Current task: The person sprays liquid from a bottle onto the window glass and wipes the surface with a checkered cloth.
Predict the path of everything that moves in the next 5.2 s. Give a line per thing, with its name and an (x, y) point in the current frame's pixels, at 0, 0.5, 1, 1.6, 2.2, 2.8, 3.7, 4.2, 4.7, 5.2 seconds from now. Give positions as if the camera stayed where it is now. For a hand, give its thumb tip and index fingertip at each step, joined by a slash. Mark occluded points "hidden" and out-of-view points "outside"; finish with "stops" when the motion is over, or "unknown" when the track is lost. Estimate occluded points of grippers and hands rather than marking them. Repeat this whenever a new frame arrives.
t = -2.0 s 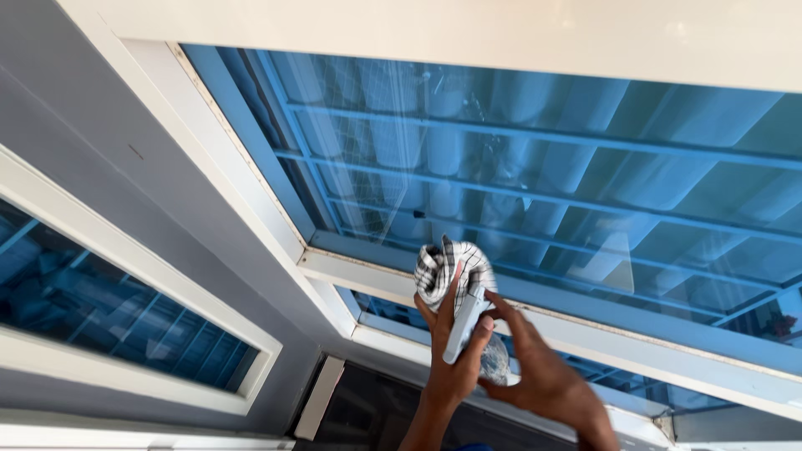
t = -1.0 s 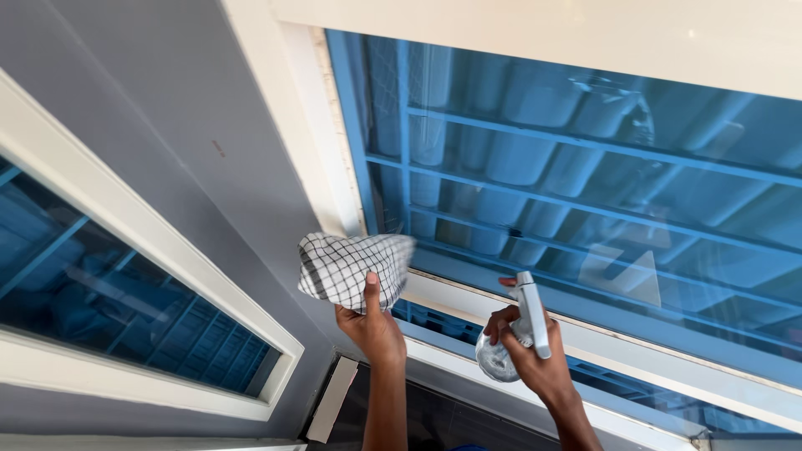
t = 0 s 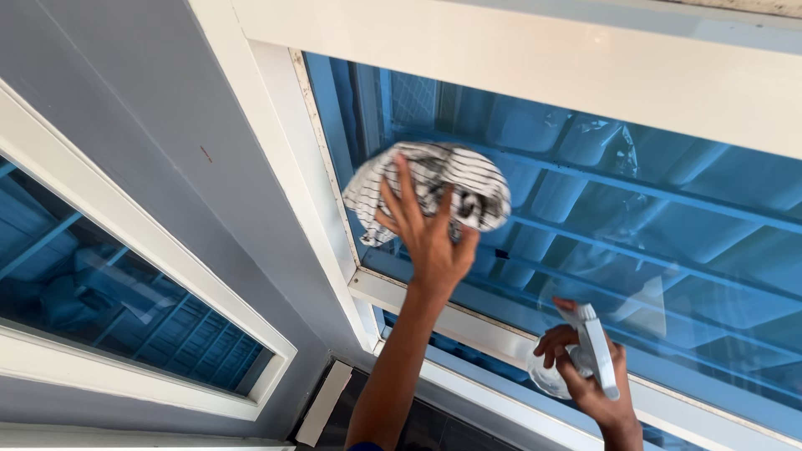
black-and-white checkered cloth: (429, 185) (394, 157) (476, 174) (515, 130) (542, 214) (438, 203) (446, 213) (202, 371) (196, 435) (204, 438)
clear spray bottle with pale blue trigger: (574, 356) (570, 364) (572, 363) (581, 370) (608, 392) (596, 400) (486, 372) (379, 378) (261, 349) (229, 301)
left hand: (470, 229)/(451, 184) (442, 205)/(421, 156) (503, 221)/(505, 177) (552, 166)/(543, 107) (575, 272)/(586, 224) (464, 229)/(445, 191) (448, 238)/(451, 217) (199, 415)/(188, 395) outside/(173, 439) outside/(200, 435)
right hand: (561, 352)/(555, 303) (555, 361)/(553, 313) (544, 363)/(559, 301) (558, 363)/(558, 307) (587, 377)/(589, 322) (575, 383)/(575, 333) (467, 364)/(458, 326) (359, 382)/(355, 389) (234, 366)/(240, 359) (196, 313)/(208, 315)

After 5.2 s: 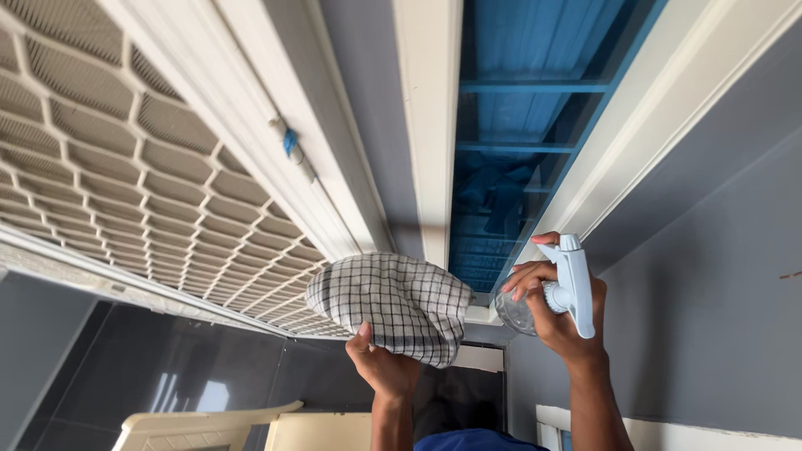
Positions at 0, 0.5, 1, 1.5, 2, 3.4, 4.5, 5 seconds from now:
black-and-white checkered cloth: (391, 303) (390, 273) (509, 209) (532, 139) (532, 126) outside outside outside
clear spray bottle with pale blue trigger: (549, 297) (552, 284) (565, 286) (588, 279) (594, 282) (591, 291) (590, 297) (583, 299)
left hand: (362, 326)/(388, 294) (428, 305)/(427, 287) (508, 236)/(513, 209) (543, 176)/(548, 148) (548, 162)/(548, 136) outside outside outside
right hand: (522, 274)/(518, 276) (532, 264)/(555, 223) (546, 259)/(566, 227) (565, 256)/(579, 221) (572, 259)/(587, 223) (572, 270)/(582, 234) (570, 279)/(579, 238) (562, 282)/(572, 241)

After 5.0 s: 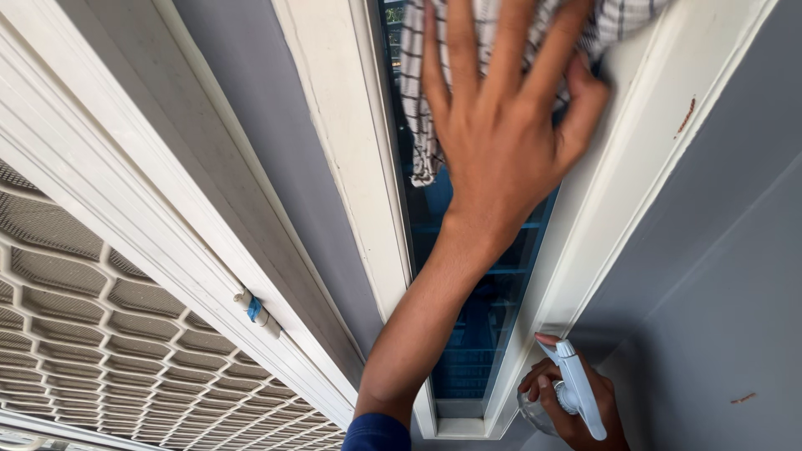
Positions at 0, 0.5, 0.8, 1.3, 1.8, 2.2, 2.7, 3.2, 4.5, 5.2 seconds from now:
black-and-white checkered cloth: (533, 31) (516, 208) (532, 91) (495, 133) (473, 301) (471, 288) (526, 153) (500, 274) (501, 278) (523, 144)
clear spray bottle with pale blue trigger: (563, 396) (560, 394) (558, 394) (560, 400) (547, 398) (559, 394) (570, 391) (573, 387) (561, 386) (557, 386)
left hand: (575, 65)/(582, 1) (544, 250)/(536, 247) (558, 154)/(558, 128) (518, 191)/(511, 148) (490, 323)/(479, 313) (491, 311)/(477, 291) (538, 199)/(533, 196) (519, 298)/(501, 295) (521, 308)/(505, 303) (536, 190)/(521, 178)
right hand: (540, 379)/(541, 336) (537, 375)/(537, 336) (535, 378)/(533, 336) (540, 379)/(540, 342) (524, 378)/(527, 345) (541, 367)/(546, 333) (556, 364)/(562, 327) (557, 362)/(565, 326) (540, 362)/(535, 365) (536, 363)/(543, 328)

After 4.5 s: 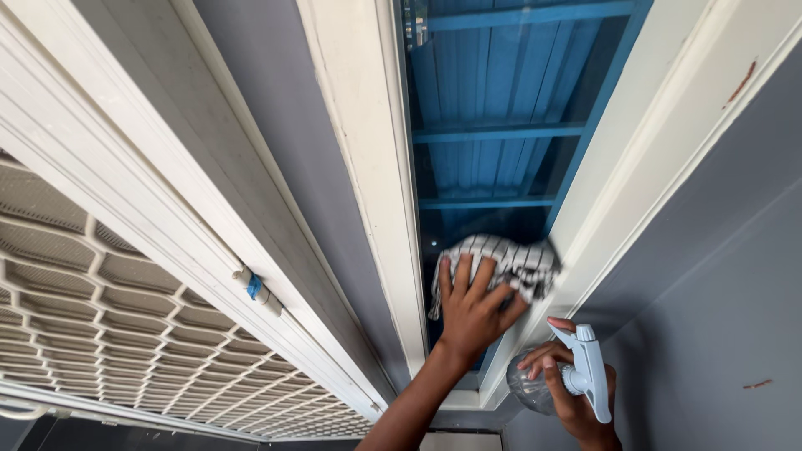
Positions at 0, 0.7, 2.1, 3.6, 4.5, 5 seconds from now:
black-and-white checkered cloth: (504, 266) (534, 123) (520, 141) (525, 138) (525, 200) (518, 144)
clear spray bottle with pale blue trigger: (564, 377) (560, 377) (559, 381) (562, 388) (558, 384) (549, 390)
left hand: (525, 296)/(508, 291) (547, 175)/(532, 161) (529, 188)/(517, 184) (539, 185)/(523, 174) (540, 246)/(532, 240) (523, 195)/(514, 192)
right hand: (543, 353)/(538, 356) (539, 354)/(547, 317) (536, 357)/(543, 322) (540, 362)/(550, 324) (537, 361)/(543, 323) (527, 370)/(529, 330)

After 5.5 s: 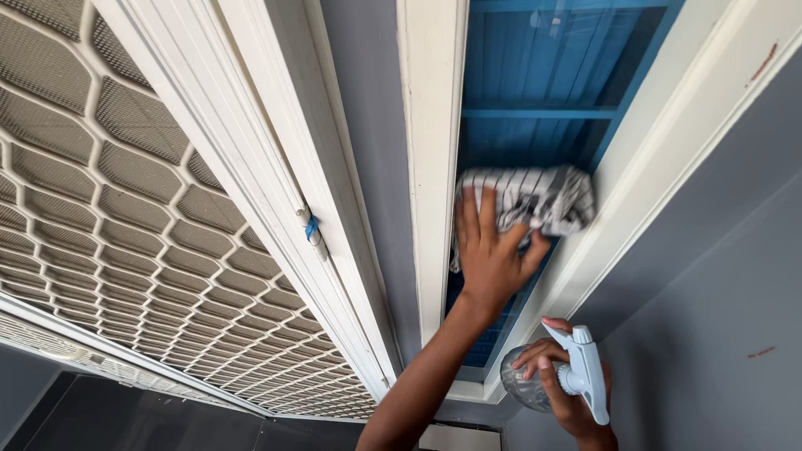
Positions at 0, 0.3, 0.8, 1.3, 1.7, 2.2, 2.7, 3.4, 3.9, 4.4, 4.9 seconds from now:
black-and-white checkered cloth: (526, 200) (511, 250) (541, 138) (531, 201) (538, 206) (533, 204) (537, 184) (531, 205) (532, 192) (542, 169) (502, 287)
clear spray bottle with pale blue trigger: (559, 376) (561, 386) (566, 378) (543, 367) (539, 362) (542, 363) (543, 366) (546, 366) stops
left hand: (539, 232)/(522, 233) (530, 275)/(510, 275) (566, 180)/(536, 184) (536, 229)/(520, 229) (551, 234)/(536, 228) (547, 235)/(532, 231) (543, 218)/(529, 216) (542, 236)/(532, 229) (538, 225)/(530, 217) (553, 209)/(540, 199) (513, 311)/(505, 304)
right hand: (540, 353)/(544, 319) (541, 360)/(532, 372) (549, 355)/(555, 321) (524, 347)/(531, 314) (519, 346)/(523, 314) (523, 347)/(526, 318) (525, 348)/(531, 316) (527, 347)/(532, 315) (529, 347)/(533, 316) (532, 347)/(537, 315) (535, 342)/(542, 313)

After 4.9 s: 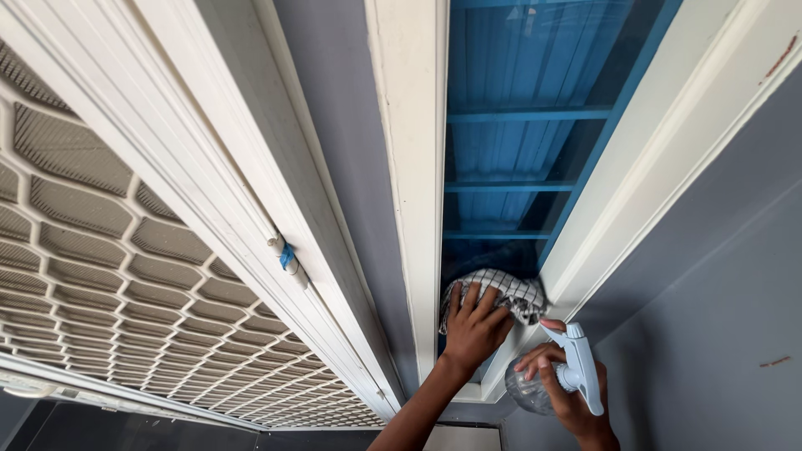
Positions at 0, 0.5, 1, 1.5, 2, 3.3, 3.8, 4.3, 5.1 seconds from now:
black-and-white checkered cloth: (499, 293) (510, 231) (509, 279) (510, 303) (531, 310) (544, 373) (554, 381) (546, 326) (478, 272)
clear spray bottle with pale blue trigger: (558, 376) (561, 373) (565, 371) (545, 377) (529, 387) (451, 395) (445, 396) (394, 381) (388, 367)
left hand: (511, 318)/(503, 311) (525, 257)/(507, 253) (523, 301)/(507, 298) (487, 338)/(499, 309) (492, 331)/(498, 307) (454, 352)/(464, 346) (448, 357)/(454, 345) (393, 355)/(388, 332) (381, 339)/(384, 327)
right hand: (539, 353)/(544, 321) (545, 351)/(544, 327) (553, 352)/(557, 316) (535, 363)/(550, 305) (525, 376)/(522, 337) (544, 399)/(576, 349) (575, 379)/(590, 374) (547, 346)/(611, 340) (448, 286)/(481, 266)

